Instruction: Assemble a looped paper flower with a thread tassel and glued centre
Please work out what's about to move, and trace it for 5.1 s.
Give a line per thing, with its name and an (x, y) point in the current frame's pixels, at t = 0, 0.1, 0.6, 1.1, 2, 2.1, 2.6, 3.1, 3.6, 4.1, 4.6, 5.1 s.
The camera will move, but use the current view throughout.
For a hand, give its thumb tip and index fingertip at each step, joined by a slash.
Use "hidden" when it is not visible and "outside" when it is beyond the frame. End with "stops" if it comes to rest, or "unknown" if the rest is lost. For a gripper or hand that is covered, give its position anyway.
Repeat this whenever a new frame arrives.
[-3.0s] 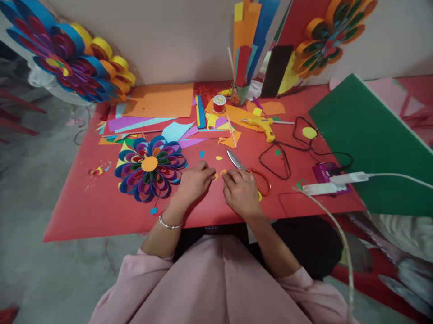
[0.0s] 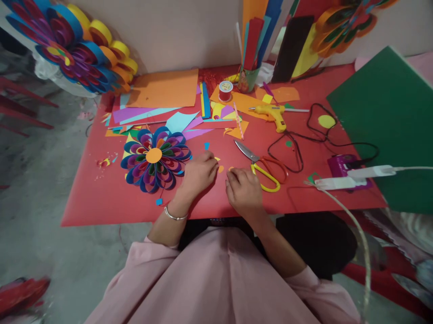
yellow paper petal: (217, 159) (217, 159) (217, 157) (216, 158) (215, 157) (216, 158) (216, 158) (215, 158) (211, 163) (213, 165) (215, 167) (216, 169)
left hand: (217, 164)/(218, 166) (220, 166)/(218, 165) (215, 164)/(215, 165) (217, 165)/(216, 165) (217, 165)/(216, 165) (216, 164)/(216, 163) (215, 161)/(216, 161) (217, 167)/(216, 162) (210, 167)/(214, 164) (211, 170)/(216, 170) (208, 171)/(215, 174) (211, 172)/(216, 177)
right hand: (227, 181)/(224, 171) (227, 180)/(225, 171) (227, 161)/(226, 155) (226, 161)/(226, 156) (229, 156)/(227, 154) (230, 157)/(230, 154) (243, 230)/(231, 218) (228, 178)/(227, 169) (227, 179)/(223, 169) (220, 180)/(221, 168) (227, 183)/(225, 178) (227, 183)/(225, 179)

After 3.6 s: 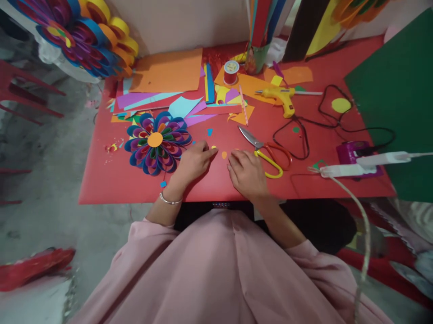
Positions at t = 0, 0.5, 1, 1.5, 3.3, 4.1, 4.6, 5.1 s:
left hand: (213, 152)/(217, 149) (214, 155)/(219, 155) (211, 156)/(217, 159) (213, 157)/(219, 162) (208, 109)/(211, 110) (206, 101)/(209, 105) (233, 115)/(231, 117) (224, 124)/(223, 130)
right hand: (230, 164)/(226, 154) (223, 165)/(224, 154) (230, 168)/(228, 163) (229, 168)/(227, 164) (243, 166)/(237, 162) stops

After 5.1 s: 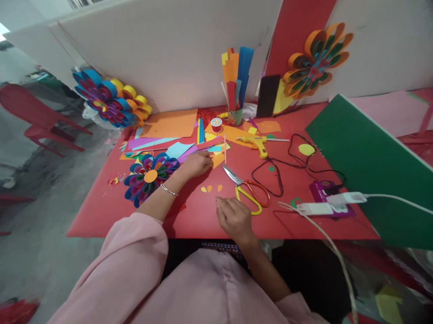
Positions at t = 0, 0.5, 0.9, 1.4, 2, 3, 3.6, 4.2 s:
orange paper scrap with round cutout: (218, 159) (213, 162) (213, 161) (204, 158) (197, 186) stops
left hand: (210, 164)/(210, 168) (210, 168)/(206, 164) (210, 168)/(205, 162) (206, 151)/(201, 156) (218, 154)/(217, 154) (217, 142)/(218, 144) (227, 148)/(227, 146) (227, 146)/(228, 147)
right hand: (220, 203)/(215, 199) (244, 192)/(243, 184) (247, 198)/(247, 184) (241, 196)/(248, 184) stops

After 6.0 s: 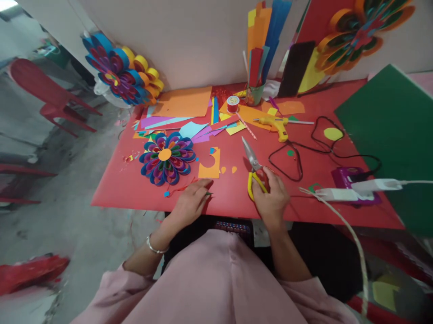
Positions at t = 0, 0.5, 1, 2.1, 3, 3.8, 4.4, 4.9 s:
scissors with yellow and red handles: (255, 166) (255, 169) (260, 172) (249, 167) (259, 169) (261, 152) (270, 151) (264, 154)
small green paper piece: (208, 192) hidden hidden (207, 190) (215, 176) (237, 153) (246, 160) (244, 162)
orange paper scrap with round cutout: (210, 166) (210, 166) (212, 164) (214, 125) stops
left hand: (208, 194)/(212, 191) (212, 191)/(215, 186) (212, 190)/(216, 184) (203, 188)/(208, 187) (218, 180)/(218, 182) (239, 153)/(237, 160) (245, 158)/(240, 163) (245, 157)/(239, 163)
right hand: (256, 177)/(263, 168) (256, 178)/(261, 171) (216, 158)/(216, 146) (247, 166)/(247, 159) (254, 183)/(266, 167) (244, 159)/(261, 148) (246, 159)/(263, 149) (246, 161)/(259, 151)

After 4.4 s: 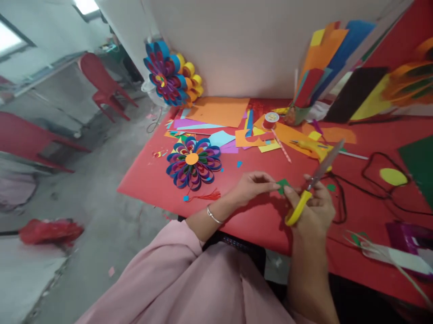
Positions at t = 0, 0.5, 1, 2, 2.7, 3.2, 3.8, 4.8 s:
scissors with yellow and red handles: (313, 183) (304, 184) (292, 210) (297, 179) (265, 191) (263, 188) (263, 190) (264, 193)
small green paper piece: (283, 186) (279, 188) (267, 169) (262, 166) stops
left hand: (284, 186)/(273, 188) (282, 184)/(272, 187) (266, 167)/(256, 173) (262, 167)/(254, 172) stops
right hand: (281, 185)/(302, 177) (284, 188)/(297, 178) (275, 211)/(280, 194) (276, 176)/(284, 166) (251, 194)/(254, 185) (248, 191)/(250, 183) (249, 190)/(250, 187) (250, 195)/(250, 192)

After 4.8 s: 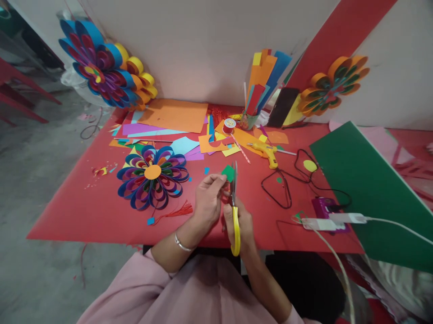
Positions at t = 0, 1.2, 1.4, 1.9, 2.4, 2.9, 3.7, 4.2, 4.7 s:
small green paper piece: (229, 173) (234, 177) (234, 177) (233, 177) (232, 177) (231, 177) (231, 178) (229, 177) (234, 181)
left hand: (228, 175)/(222, 181) (236, 180)/(230, 187) (237, 182)/(230, 189) (235, 182)/(228, 190) (234, 182)/(229, 191) (233, 181)/(227, 192) (234, 182)/(229, 192) (231, 181)/(226, 191) (234, 185)/(229, 194)
right hand: (222, 204)/(221, 199) (226, 208)/(225, 195) (225, 207)/(224, 194) (225, 205)/(223, 198) (225, 207)/(223, 200) (223, 207)/(221, 195) (223, 208)/(223, 194) (223, 208)/(220, 208) (228, 204)/(226, 213)

